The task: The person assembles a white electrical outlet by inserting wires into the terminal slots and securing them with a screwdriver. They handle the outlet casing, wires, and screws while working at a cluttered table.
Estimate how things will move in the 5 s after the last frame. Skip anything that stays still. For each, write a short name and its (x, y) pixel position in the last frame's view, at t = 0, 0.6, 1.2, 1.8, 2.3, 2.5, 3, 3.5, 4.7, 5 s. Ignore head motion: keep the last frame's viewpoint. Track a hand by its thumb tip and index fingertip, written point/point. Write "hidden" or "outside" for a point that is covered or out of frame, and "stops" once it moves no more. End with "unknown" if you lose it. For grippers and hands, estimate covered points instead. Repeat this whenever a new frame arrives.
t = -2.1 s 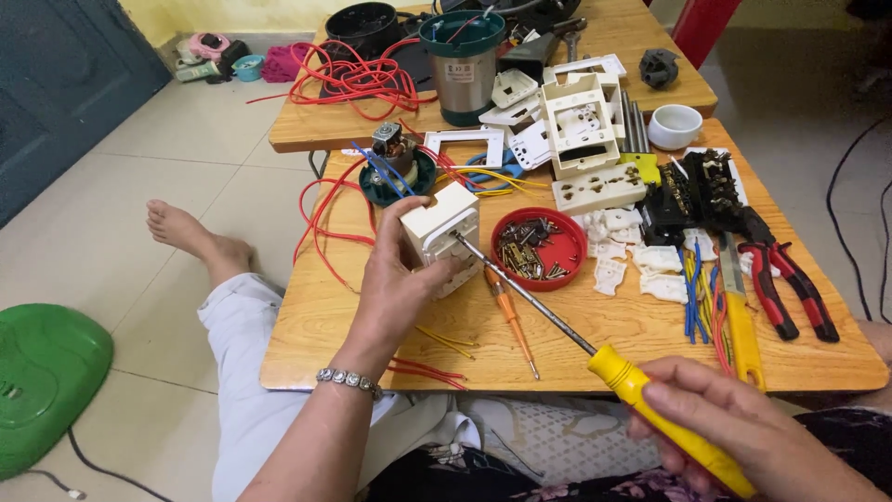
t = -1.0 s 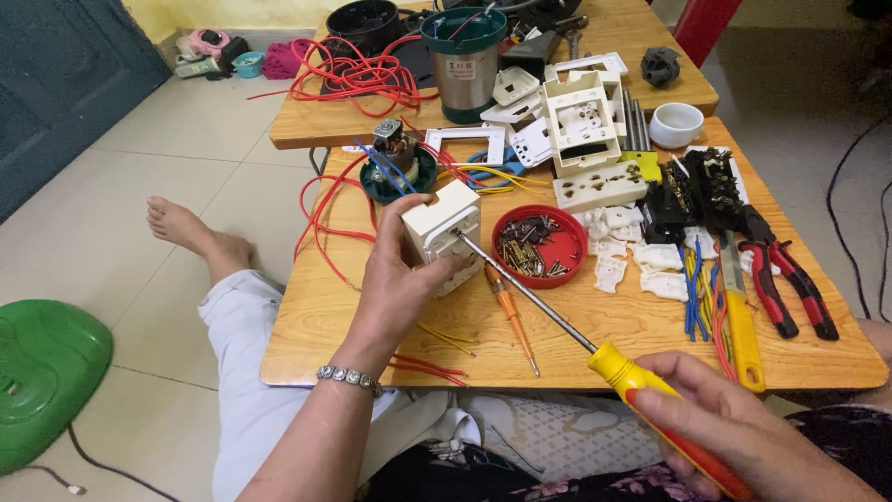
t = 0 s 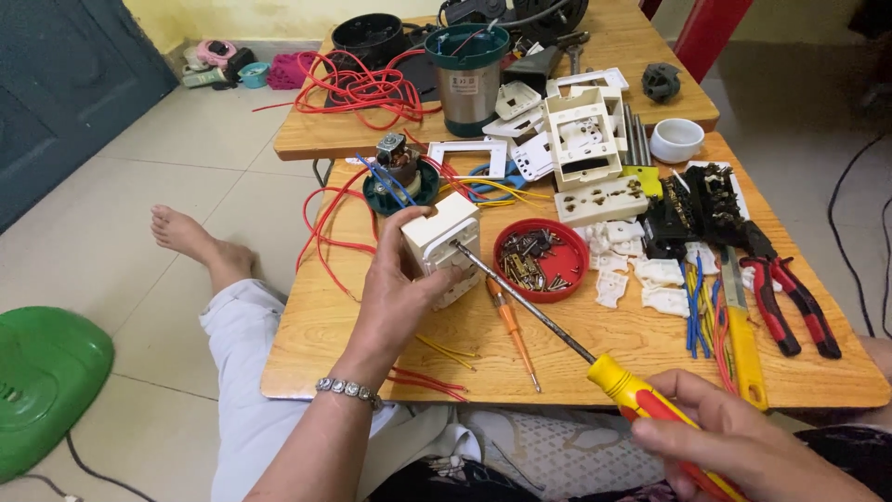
right hand: (645, 400)/(626, 410) (654, 396)/(632, 438) (658, 377)/(629, 407) (662, 396)/(641, 414) (657, 395)/(627, 431) (645, 406)/(625, 410) (642, 419)/(626, 401) (648, 394)/(636, 410) (636, 415)/(626, 379) (664, 383)/(640, 392)

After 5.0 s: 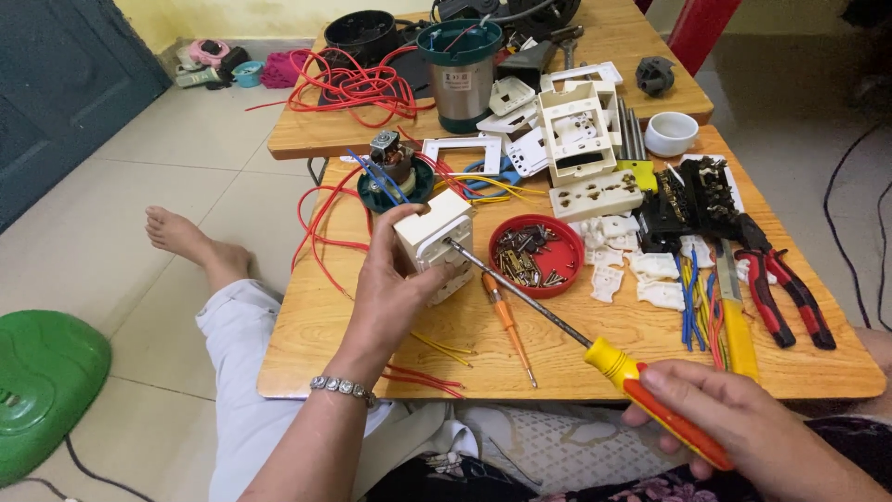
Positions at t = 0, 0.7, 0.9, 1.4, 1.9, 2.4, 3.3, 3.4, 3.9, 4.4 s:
right hand: (660, 376)/(637, 385) (644, 395)/(631, 385) (656, 365)/(630, 397) (641, 381)/(626, 367) (643, 388)/(637, 383) (637, 381)/(622, 380) (638, 383)/(622, 378) (646, 376)/(625, 396) (653, 359)/(626, 382) (643, 360)/(620, 400)

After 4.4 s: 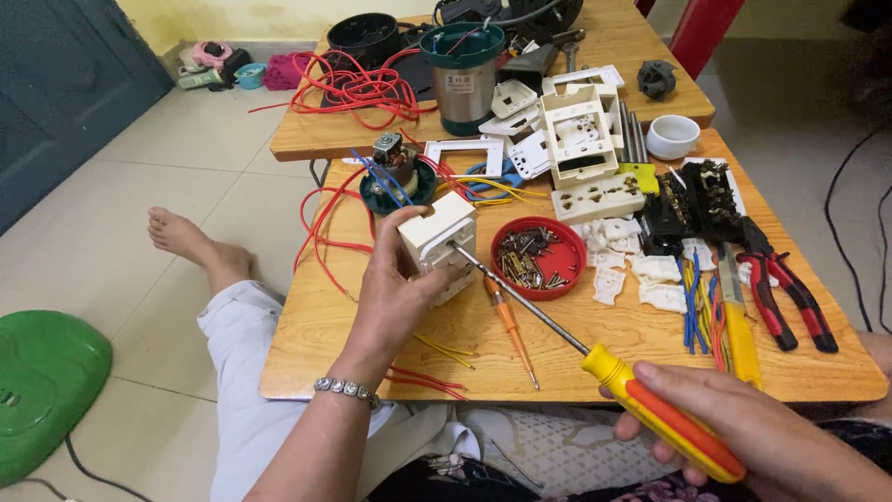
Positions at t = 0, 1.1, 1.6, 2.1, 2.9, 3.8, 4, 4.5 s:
white electrical outlet box with wires: (440, 244) (439, 244) (440, 245) (439, 245) (438, 243) (412, 223) (423, 213) (430, 214)
large yellow and red screwdriver: (604, 364) (606, 359) (602, 364) (604, 362) (591, 369) (659, 300) (660, 286) (623, 266)
left hand: (449, 276)/(425, 209) (452, 275)/(425, 208) (453, 277)/(428, 208) (449, 279)/(412, 199) (454, 267)/(430, 222) (431, 246)/(380, 179) (407, 224)/(369, 185) (405, 231)/(372, 200)
right hand: (645, 364)/(622, 403) (666, 359)/(631, 403) (649, 366)/(614, 409) (646, 384)/(614, 370) (631, 377)/(600, 411) (697, 311)/(666, 321) (670, 310)/(688, 301) (614, 294)/(645, 262)

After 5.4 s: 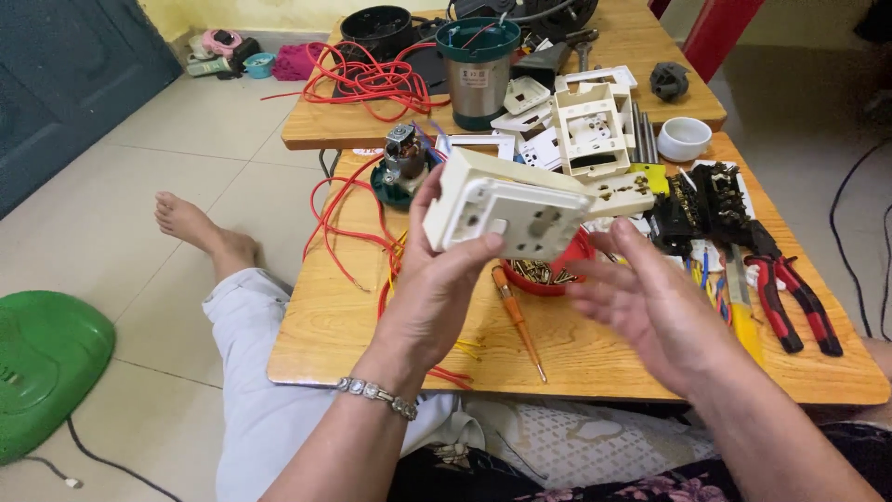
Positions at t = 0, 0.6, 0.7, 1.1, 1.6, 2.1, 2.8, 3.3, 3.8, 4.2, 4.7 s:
white electrical outlet box with wires: (507, 209) (550, 237) (553, 237) (559, 223) (507, 212) (459, 226) (467, 231) (448, 248) (442, 243) stops
large yellow and red screwdriver: hidden hidden hidden (634, 266) (634, 266) (624, 269) (609, 257) (641, 268) (605, 347) (598, 344) (595, 344)
left hand: (495, 251)/(448, 161) (512, 268)/(488, 189) (510, 278)/(492, 189) (497, 258)/(494, 199) (461, 210)/(477, 190) (468, 227)/(440, 184) (499, 248)/(458, 184) (465, 257)/(439, 212) (459, 251)/(431, 210) stops
right hand: (623, 225)/(586, 236) (618, 217)/(584, 216) (623, 215)/(583, 219) (630, 206)/(587, 208) (574, 243)/(536, 253) (629, 284)/(640, 280) (561, 301)/(574, 289) (643, 295)/(669, 278) (634, 385)/(613, 366) (626, 374)/(607, 381) (626, 375)/(603, 378)

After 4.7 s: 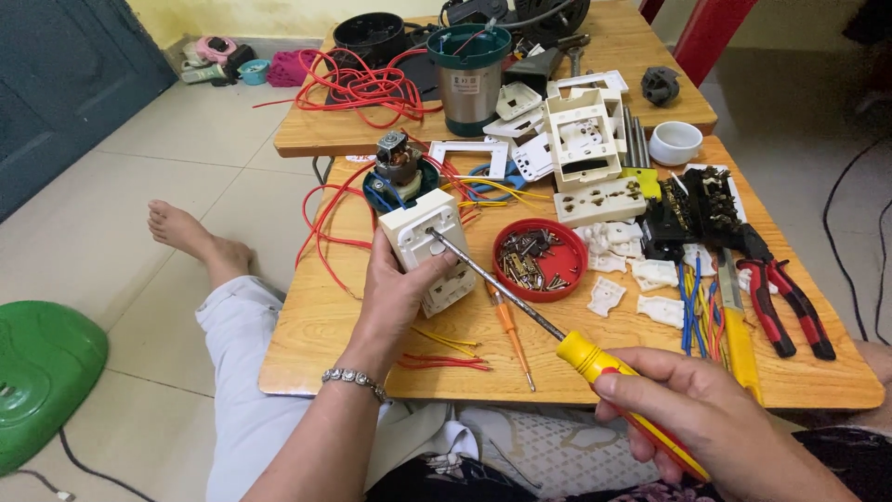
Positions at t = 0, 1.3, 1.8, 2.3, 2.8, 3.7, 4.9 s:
large yellow and red screwdriver: (580, 351) (578, 349) (586, 340) (571, 340) (565, 343) (569, 342) (589, 328)
left hand: (451, 262)/(420, 217) (449, 269)/(418, 221) (406, 237)/(420, 209) (396, 237)/(419, 226) (392, 236)/(415, 232) (419, 266)/(415, 231) (423, 269)/(421, 232)
right hand: (611, 382)/(589, 384) (602, 407)/(610, 350) (603, 401)/(620, 341) (606, 396)/(594, 333) (596, 396)/(589, 340) (602, 397)/(591, 335) (623, 384)/(621, 330)

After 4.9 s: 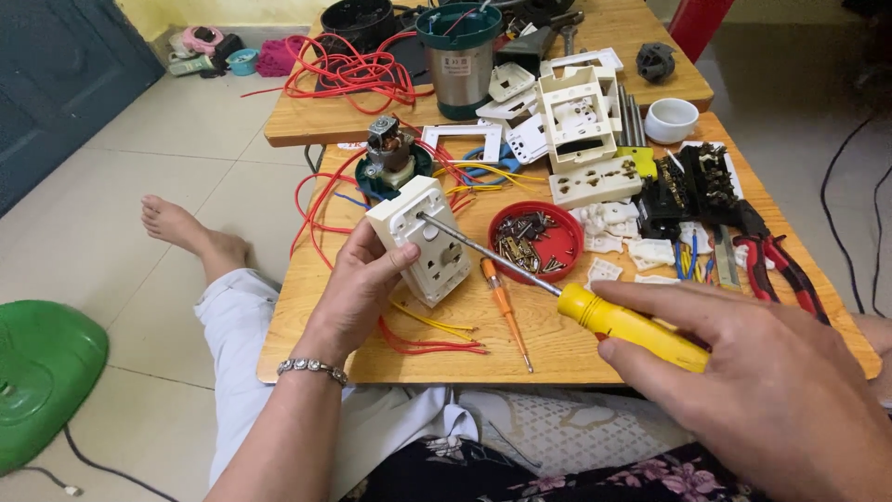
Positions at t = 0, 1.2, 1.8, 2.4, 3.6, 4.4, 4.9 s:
large yellow and red screwdriver: (580, 304) (582, 296) (581, 290) (562, 294) (602, 310) (609, 302) (612, 307)
left hand: (412, 252)/(409, 214) (404, 245)/(408, 220) (407, 245)/(408, 217) (387, 238)/(397, 221) (418, 249)/(420, 221) (420, 251)/(425, 220) (420, 252)/(424, 231)
right hand: (615, 359)/(613, 306) (614, 356)/(598, 291) (616, 348)/(599, 286) (598, 360)/(577, 291) (640, 371)/(631, 303) (647, 340)/(633, 298) (641, 348)/(649, 327)

